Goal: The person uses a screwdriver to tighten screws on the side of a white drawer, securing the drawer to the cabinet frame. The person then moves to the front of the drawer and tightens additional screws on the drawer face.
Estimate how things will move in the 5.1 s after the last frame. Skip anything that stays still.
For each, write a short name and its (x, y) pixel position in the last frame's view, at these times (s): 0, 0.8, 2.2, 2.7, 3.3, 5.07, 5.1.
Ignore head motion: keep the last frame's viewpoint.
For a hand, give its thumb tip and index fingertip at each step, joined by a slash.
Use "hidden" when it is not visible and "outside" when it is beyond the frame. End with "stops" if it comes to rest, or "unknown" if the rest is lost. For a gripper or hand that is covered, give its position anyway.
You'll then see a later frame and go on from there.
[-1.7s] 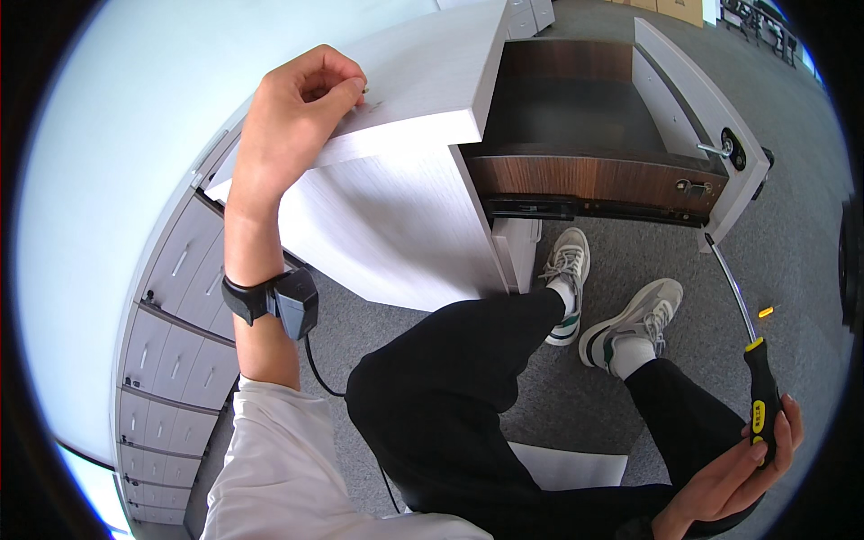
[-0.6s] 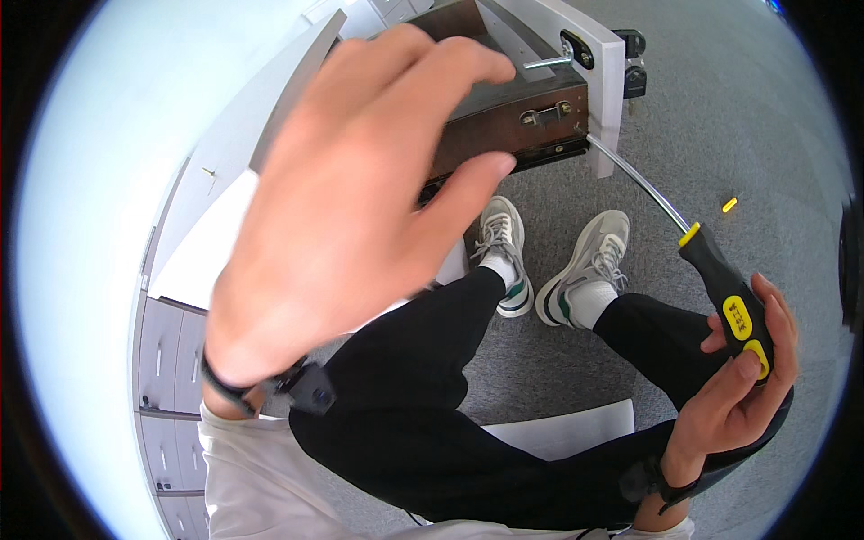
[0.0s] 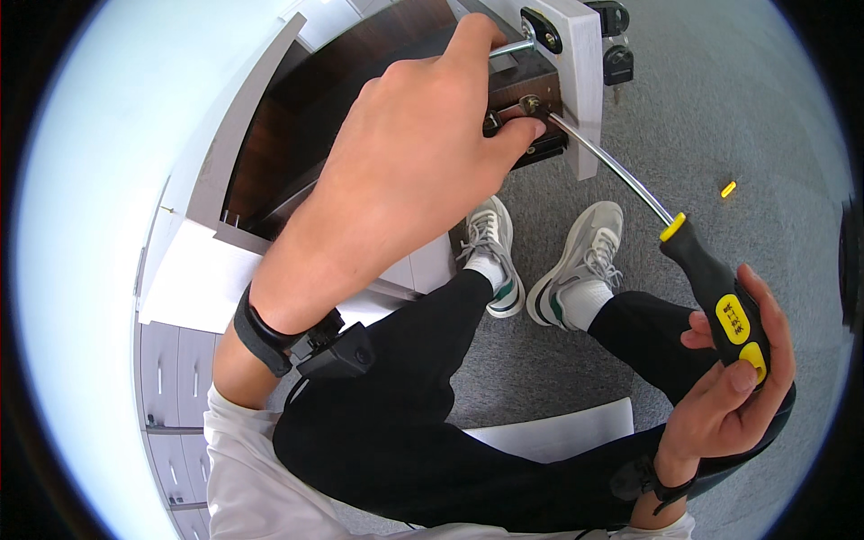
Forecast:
black and yellow screwdriver: (684, 244) (641, 245) (622, 248) (592, 265) (591, 279) (631, 255) (629, 257)
small brass screw: (531, 104) (531, 104) (511, 104) stops
left hand: (523, 124)/(494, 48) (508, 122)/(486, 71) (502, 142)/(475, 43) (489, 128)/(478, 44) (497, 136)/(480, 43) (481, 128)/(479, 46) (480, 128)/(479, 46)
right hand: (743, 373)/(767, 287) (661, 396)/(720, 312) (657, 491)/(736, 325) (566, 441)/(661, 364) (579, 426)/(616, 381) (666, 510)/(733, 316) (670, 521)/(727, 316)

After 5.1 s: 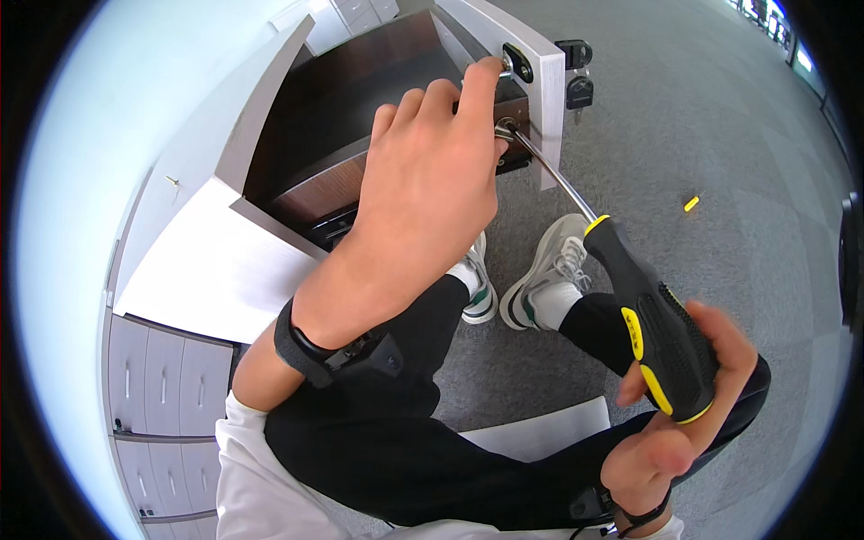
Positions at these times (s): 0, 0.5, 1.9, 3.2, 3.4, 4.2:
black and yellow screwdriver: (614, 254) (585, 265) (590, 267) (592, 262) (597, 260) (618, 252)
right hand: (678, 446)/(692, 300) (572, 422)/(635, 333) (576, 390)/(708, 298) (599, 385)/(620, 339) (575, 379)/(665, 304) (651, 446)/(706, 298)

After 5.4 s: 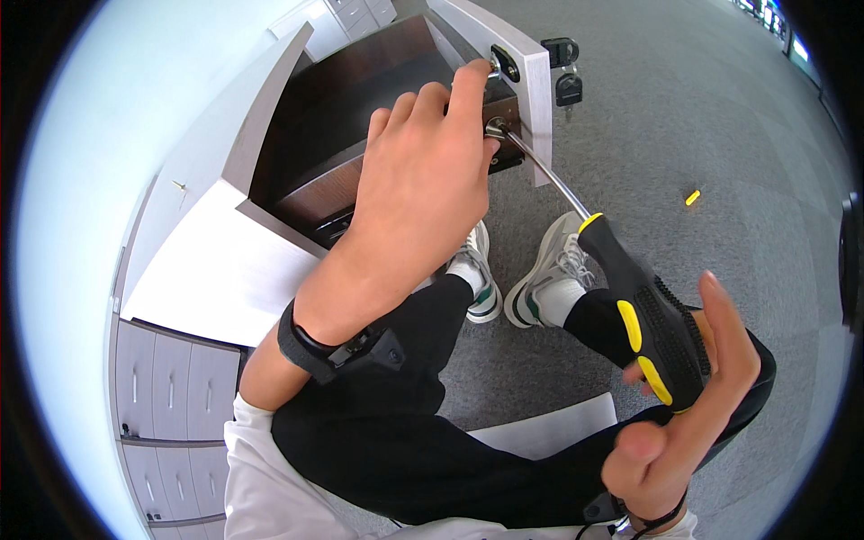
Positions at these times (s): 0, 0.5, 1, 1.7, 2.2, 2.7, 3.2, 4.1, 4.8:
black and yellow screwdriver: (607, 250) (596, 253) (598, 252) (605, 255) (611, 262) (663, 274) (660, 280) (658, 290) (656, 296)
left hand: (479, 144)/(479, 76) (477, 141)/(479, 72) (477, 139)/(479, 72) (479, 141)/(479, 73) (482, 135)/(481, 59) (489, 131)/(499, 124) (491, 127)/(486, 118) (490, 130)/(480, 126) (488, 131)/(474, 128)
right hand: (632, 409)/(686, 282) (616, 457)/(714, 278) (554, 479)/(713, 281) (621, 384)/(680, 293) (626, 373)/(638, 358) (666, 382)/(696, 370) (670, 379)/(700, 367) (662, 389)/(691, 378) (656, 388)/(684, 378)

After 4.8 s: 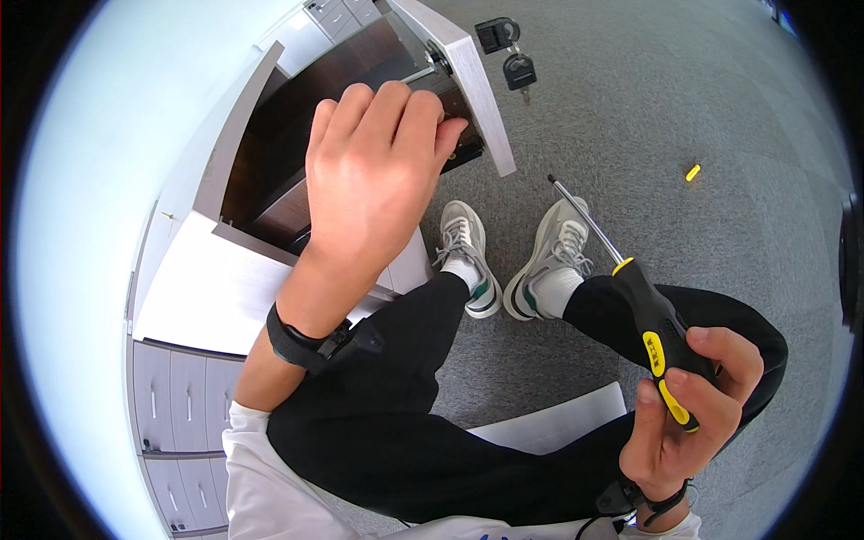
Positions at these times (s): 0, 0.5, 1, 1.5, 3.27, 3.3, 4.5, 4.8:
left hand: (444, 128)/(423, 129) (446, 144)/(417, 142) (458, 161)/(433, 154) (441, 157)/(429, 151) (438, 154)/(427, 156) (436, 154)/(424, 156) (435, 144)/(421, 144) (439, 147)/(423, 145)

